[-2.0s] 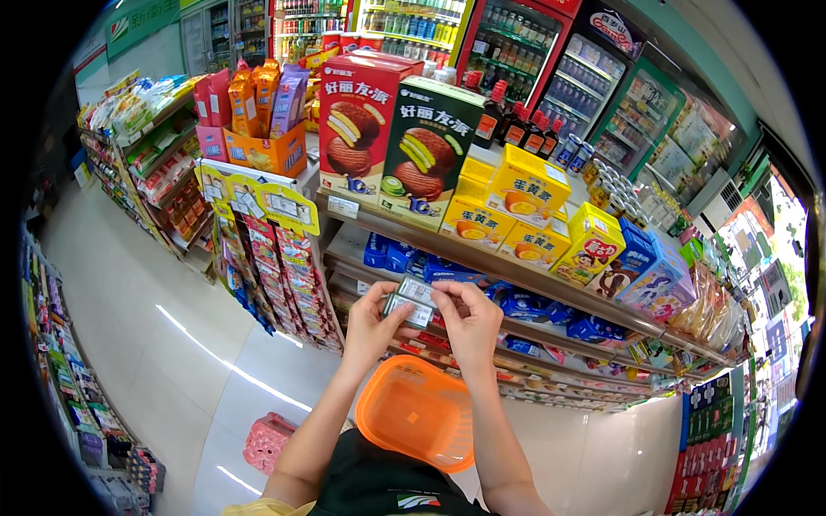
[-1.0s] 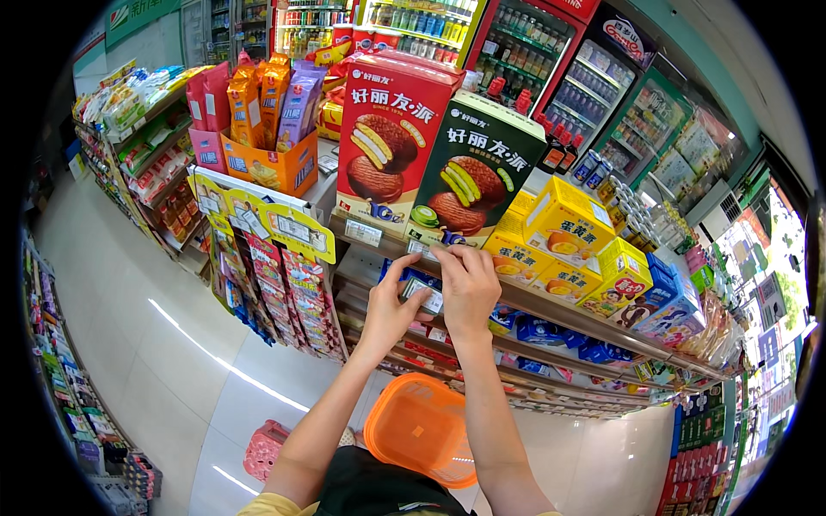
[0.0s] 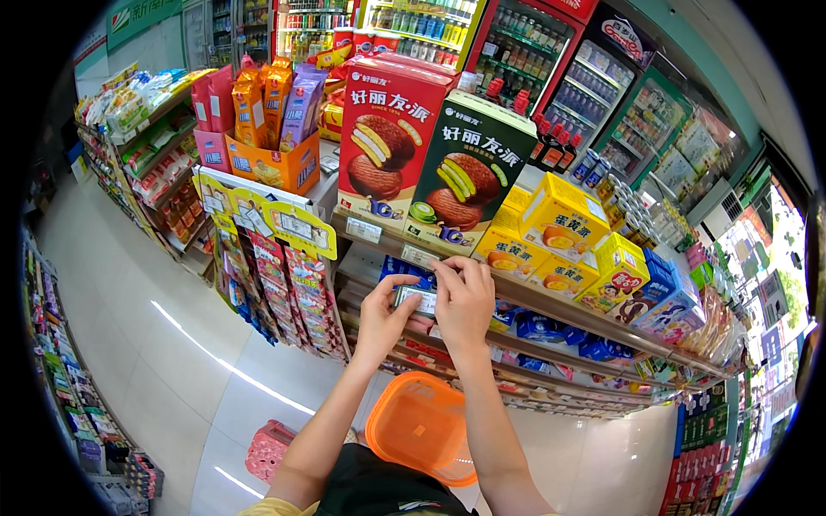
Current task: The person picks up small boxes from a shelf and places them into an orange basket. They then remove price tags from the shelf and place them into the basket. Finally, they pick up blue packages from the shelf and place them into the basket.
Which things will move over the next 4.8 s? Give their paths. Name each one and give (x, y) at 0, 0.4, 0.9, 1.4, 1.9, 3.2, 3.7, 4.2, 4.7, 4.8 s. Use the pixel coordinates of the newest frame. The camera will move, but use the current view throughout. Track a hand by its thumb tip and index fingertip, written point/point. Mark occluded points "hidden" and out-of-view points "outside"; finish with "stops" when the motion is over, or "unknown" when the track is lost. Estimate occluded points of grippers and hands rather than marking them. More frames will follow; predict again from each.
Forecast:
stack of price tags: (417, 301) (445, 331) (499, 371) (526, 390) (529, 397) (524, 392) (522, 388) (497, 359) (501, 325) (503, 322)
white price tag: hidden hidden hidden hidden hidden hidden hidden (510, 358) (528, 284) (524, 283)
left hand: (418, 298)/(416, 280) (439, 336)/(440, 312) (492, 374)/(493, 351) (519, 392)/(523, 372) (524, 396)/(528, 378) (512, 389)/(514, 379) (507, 385)/(507, 375) (492, 358)/(493, 339) (500, 325)/(499, 296) (503, 322)/(501, 293)
right hand: (442, 277)/(439, 263) (468, 341)/(485, 319) (511, 385)/(533, 366) (537, 404)/(556, 387) (552, 404)/(569, 385) (550, 402)/(558, 389) (532, 409)/(550, 394) (524, 362)/(530, 353) (538, 292)/(540, 284) (535, 291)/(536, 283)

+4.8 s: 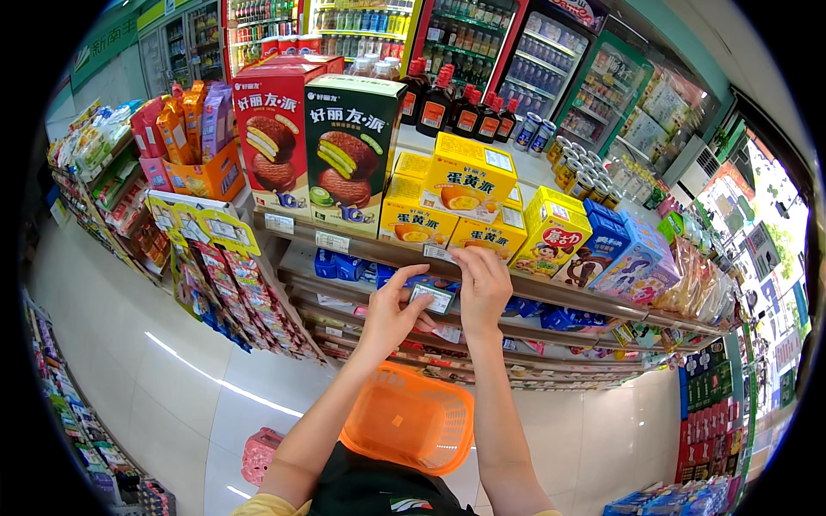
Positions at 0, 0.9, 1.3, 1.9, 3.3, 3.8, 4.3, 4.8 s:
stack of price tags: (431, 298) (434, 299) (434, 312) (462, 362) (476, 382) (505, 381) (534, 388) (543, 383)
white price tag: hidden hidden hidden hidden (484, 380) (515, 377) (544, 382) (555, 373)
left hand: (430, 298)/(426, 268) (432, 298)/(430, 278) (431, 310)/(430, 294) (456, 361)/(459, 341) (465, 379)/(464, 366) (497, 377)/(496, 366) (528, 384)/(525, 375) (540, 376)/(537, 369)
right hand: (461, 261)/(458, 252) (458, 278)/(451, 263) (462, 317)/(471, 300) (488, 369)/(494, 354) (525, 383)/(513, 367) (549, 380)/(539, 364) (574, 380)/(561, 367) (573, 372)/(569, 358)

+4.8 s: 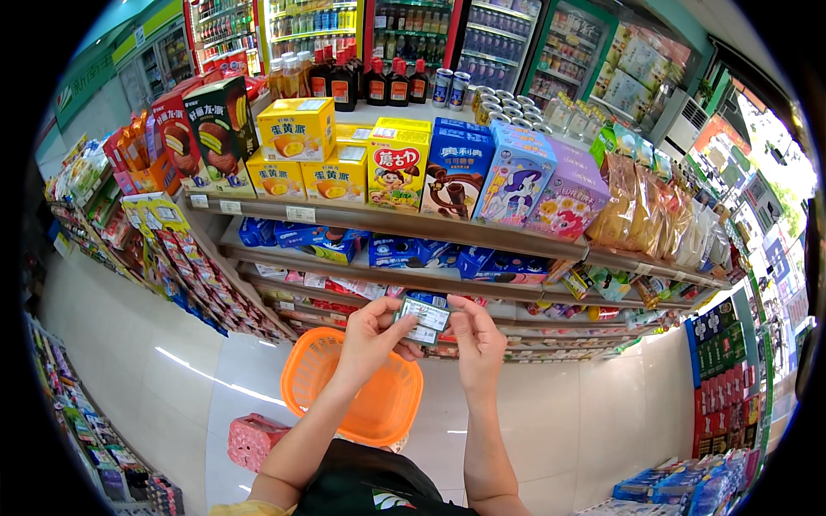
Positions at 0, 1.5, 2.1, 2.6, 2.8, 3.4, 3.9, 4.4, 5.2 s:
stack of price tags: (419, 328) (439, 268) (439, 276) (405, 299) (394, 312) (378, 325) (379, 331) (388, 333) (374, 353)
white price tag: (426, 313) (440, 227) stops
white price tag: hidden hidden hidden hidden hidden hidden hidden (395, 327) (380, 347)
left hand: (412, 318)/(412, 311) (439, 262)/(435, 232) (437, 269)/(438, 255) (396, 292)/(405, 279) (383, 304)/(395, 290) (362, 318)/(378, 303) (371, 328)/(380, 310) (374, 329)/(377, 316) (360, 346)/(368, 326)
right hand: (455, 314)/(452, 298) (462, 239)/(454, 222) (467, 247)/(459, 228) (436, 307)/(440, 298) (424, 319)/(428, 311) (410, 336)/(410, 325) (400, 338)/(406, 326) (414, 332)/(420, 315) (387, 358)/(401, 339)

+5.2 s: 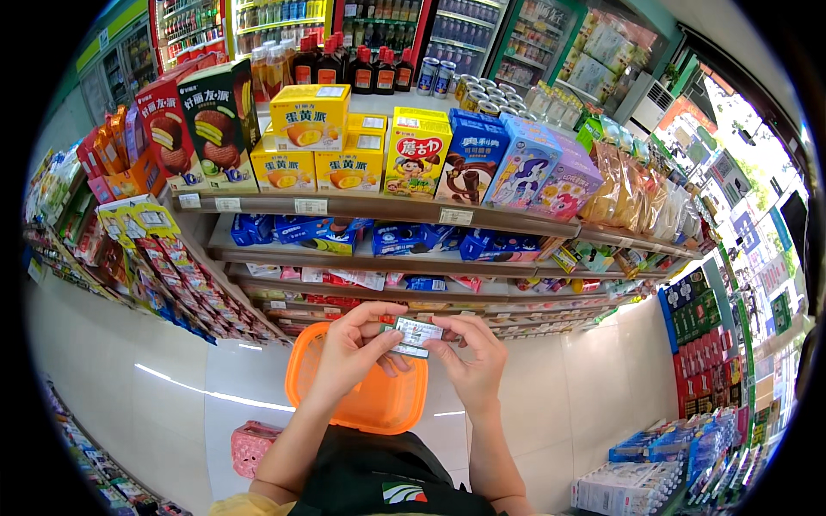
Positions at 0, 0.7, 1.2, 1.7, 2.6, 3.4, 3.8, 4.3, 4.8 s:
stack of price tags: (413, 339) (399, 348) (399, 345) (404, 339) (417, 325) (414, 306) (406, 313) (385, 331) (412, 324)
white price tag: (418, 333) (405, 344) (406, 340) (410, 334) (423, 320) (449, 290) (438, 304) (393, 324) (422, 318)
left hand: (399, 334)/(403, 314) (381, 343)/(383, 318) (384, 340)/(384, 317) (389, 336)/(389, 312) (402, 322)/(402, 300) (402, 309)/(406, 282) (393, 310)/(402, 290) (375, 323)/(380, 310) (406, 313)/(407, 307)
right hand: (426, 342)/(439, 321) (422, 356)/(420, 334) (430, 341)/(426, 325) (424, 347)/(433, 319) (444, 324)/(447, 303) (474, 293)/(477, 287) (458, 301)/(462, 299) (411, 322)/(416, 314) (433, 323)/(444, 310)

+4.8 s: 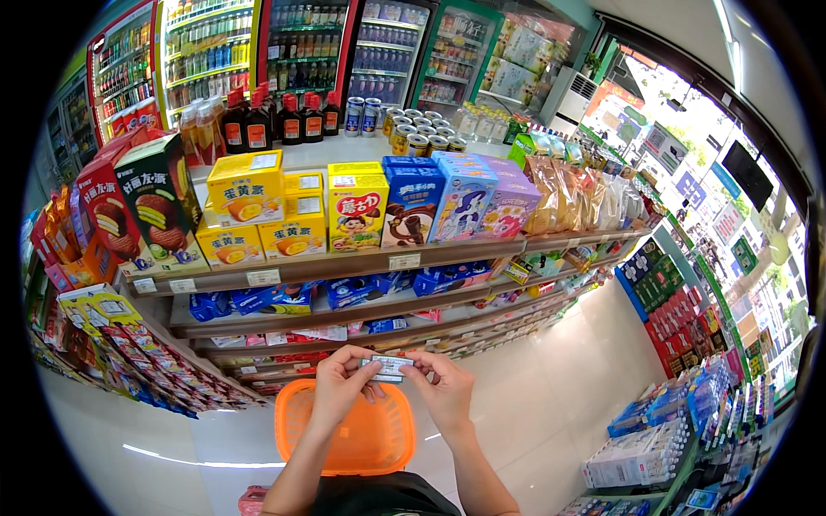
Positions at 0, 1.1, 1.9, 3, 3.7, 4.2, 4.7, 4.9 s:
stack of price tags: (385, 373) (467, 306) (456, 285) (441, 286) (463, 287) (484, 287) stops
white price tag: (392, 365) (469, 294) (467, 267) (451, 247) (468, 246) (487, 249) stops
left hand: (377, 363)/(376, 357) (463, 299)/(459, 297) (452, 278)/(448, 269) (437, 280)/(428, 258) (460, 279)/(455, 256) (484, 278)/(479, 245) (482, 281)/(477, 249) (485, 284)/(478, 254)
right hand: (405, 368)/(412, 354) (487, 292)/(491, 289) (486, 265)/(486, 261) (465, 250)/(465, 243) (487, 250)/(485, 241) (503, 250)/(499, 243) (504, 259)/(499, 247) (502, 262)/(497, 247)

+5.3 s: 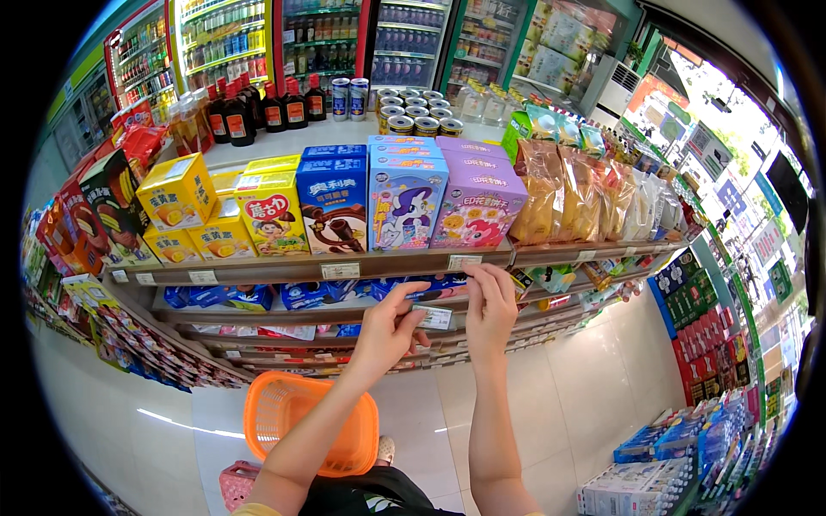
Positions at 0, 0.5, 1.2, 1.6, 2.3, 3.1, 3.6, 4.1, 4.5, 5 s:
stack of price tags: (434, 317) (354, 361) (301, 375) (308, 377) (340, 366) (387, 302) (392, 298) stops
white price tag: (434, 317) (354, 361) (301, 375) (310, 375) (357, 352) (402, 260) (401, 254) (401, 261) stops
left hand: (422, 317)/(426, 286) (347, 366)/(345, 334) (298, 381)/(295, 353) (303, 384)/(300, 357) (334, 361)/(333, 347) (386, 300)/(377, 260) (392, 296)/(380, 253) (392, 297)/(381, 261) stops
right hand: (470, 283)/(468, 270) (378, 374)/(392, 351) (322, 392)/(323, 375) (325, 387)/(333, 360) (372, 360)/(379, 339) (428, 265)/(426, 259) (424, 259)/(422, 252) (423, 264)/(419, 254) (424, 268)/(418, 254) (425, 272)/(416, 257)

